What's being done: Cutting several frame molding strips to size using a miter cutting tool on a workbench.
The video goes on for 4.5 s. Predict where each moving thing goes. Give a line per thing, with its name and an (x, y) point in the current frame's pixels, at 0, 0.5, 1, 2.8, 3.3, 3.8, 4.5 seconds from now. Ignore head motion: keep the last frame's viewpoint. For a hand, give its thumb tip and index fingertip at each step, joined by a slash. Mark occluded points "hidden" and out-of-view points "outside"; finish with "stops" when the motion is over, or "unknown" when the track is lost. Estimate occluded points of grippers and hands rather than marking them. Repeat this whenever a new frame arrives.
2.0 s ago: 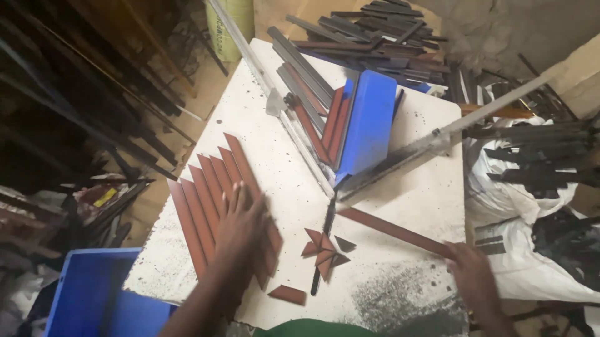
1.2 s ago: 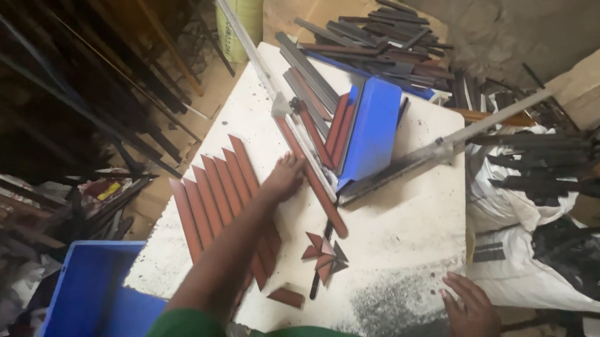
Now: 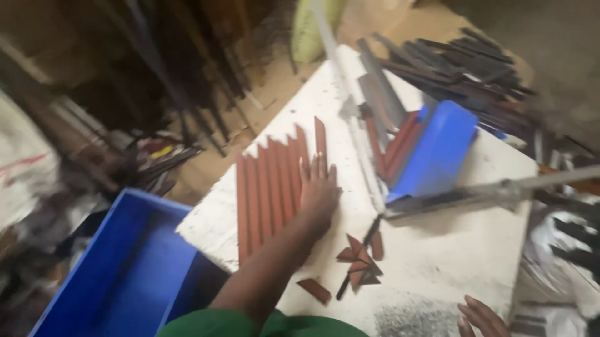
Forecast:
bunch of mitered brown strips: (272, 198) (146, 239) hidden hidden hidden hidden hidden
left hand: (344, 189)/(331, 163) (172, 237)/(179, 216) outside/(214, 336) unknown
right hand: (462, 314)/(466, 303) (439, 292)/(438, 284) (339, 304)/(336, 288) (524, 311)/(527, 297) (454, 277)/(464, 251) (399, 261)/(401, 250) (349, 246)/(368, 246)

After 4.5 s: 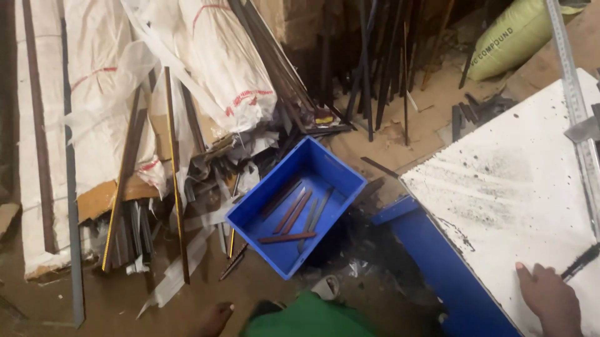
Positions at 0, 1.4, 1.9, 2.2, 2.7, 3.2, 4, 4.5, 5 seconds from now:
cardboard box flap: (199, 126) (199, 126) (199, 126) (199, 126) (205, 112) (193, 82) (171, 71) stops
white foam wrapping sheet: hidden hidden hidden hidden hidden (201, 95) (200, 89) (206, 83) (186, 78)
left hand: (236, 304)/(235, 301) (228, 256)/(227, 260) (217, 228)/(217, 232) (210, 189)/(211, 189) (225, 150)/(223, 148) (232, 119)/(234, 118) (215, 112)/(206, 116) (211, 116)/(215, 122) unknown
right hand: (519, 264)/(536, 276) (419, 162)/(428, 164) unknown

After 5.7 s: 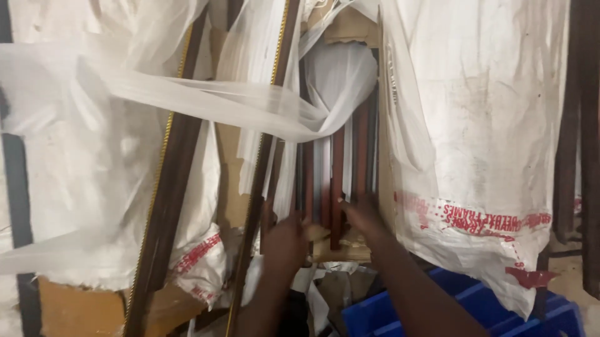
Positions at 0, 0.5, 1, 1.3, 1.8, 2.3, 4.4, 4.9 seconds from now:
bundle of long molding strips: (336, 178) (320, 163) (316, 160) (318, 158) (329, 144) (331, 148) hidden hidden
long brown molding strip: (337, 178) (319, 166) (316, 163) (311, 166) (324, 153) (327, 154) hidden hidden
left hand: (306, 221)/(301, 212) (301, 184)/(274, 179) (297, 173)/(277, 181) (298, 172)/(281, 187) (311, 175)/(310, 179) (325, 192)/(313, 202) unknown
right hand: (339, 199)/(357, 196) (332, 205)/(351, 185) (322, 196)/(337, 180) (318, 184)/(341, 171) (331, 185)/(330, 182) (335, 185)/(343, 179) unknown

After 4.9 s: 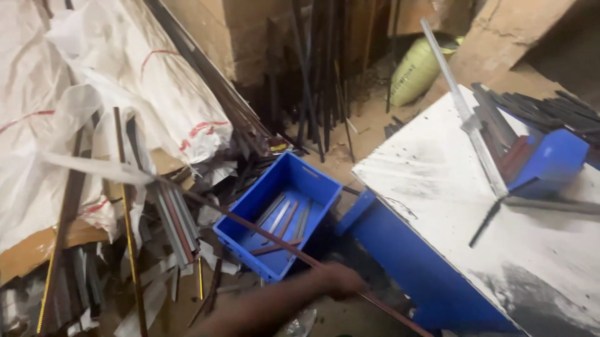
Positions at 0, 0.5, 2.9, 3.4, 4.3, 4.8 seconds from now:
long brown molding strip: (305, 257) (401, 267) (433, 209) (437, 204) (435, 208) (431, 196)
left hand: (351, 294)/(351, 292) (392, 295)/(379, 267) unknown

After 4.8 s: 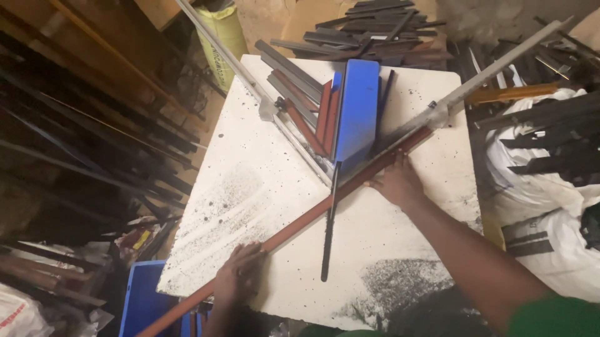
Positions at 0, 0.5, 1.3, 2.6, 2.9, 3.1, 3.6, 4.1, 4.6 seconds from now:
long brown molding strip: (286, 234) (260, 268) (323, 232) (251, 270) (311, 261) (310, 241) (324, 231) (295, 232) (297, 234)
short brown molding strip: hidden (396, 216) (431, 249) stops
short brown molding strip: hidden hidden hidden (395, 226) (433, 232) stops
left hand: (260, 268)/(266, 249) (254, 281)/(264, 267) (254, 287)/(254, 271) (254, 284)/(262, 262) (316, 263)/(327, 248) (300, 261)/(306, 245) (254, 290)/(252, 276) (249, 275)/(261, 256) (245, 283)/(254, 264)
right hand: (365, 184)/(390, 167) (378, 229)/(392, 202) (377, 205)/(389, 181) (375, 243)/(385, 219) (343, 266)/(356, 234) (359, 227)/(372, 202) (370, 204)/(395, 175) (370, 187)/(386, 174) (368, 193)/(392, 164)

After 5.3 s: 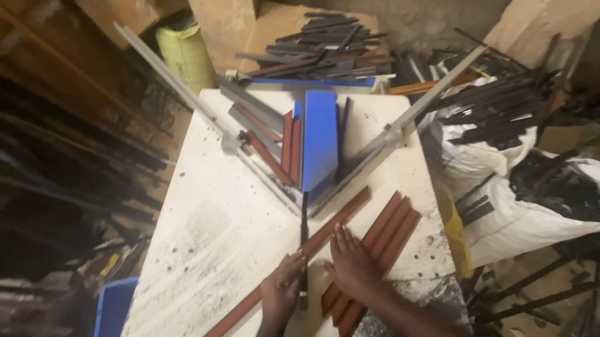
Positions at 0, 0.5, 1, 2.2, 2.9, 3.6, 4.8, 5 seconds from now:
long brown molding strip: (289, 265) (295, 246) (263, 259) (298, 262) (285, 251) (237, 290) (301, 244) (281, 252)
short brown molding strip: hidden hidden hidden hidden hidden (365, 184) (379, 231) (379, 231)
left hand: (295, 273)/(299, 260) (228, 311)/(230, 300) (220, 309)/(225, 294) (304, 275)/(308, 260) (234, 311)/(242, 290) (230, 300)/(243, 287) (247, 307)/(250, 289) (246, 296)/(253, 275)
right hand: (323, 259)/(334, 231) (343, 209)/(360, 185) (334, 202)/(357, 178) (334, 256)/(348, 225) (343, 205)/(366, 176) (346, 210)/(354, 184) (350, 207)/(371, 175) (347, 198)/(369, 165)

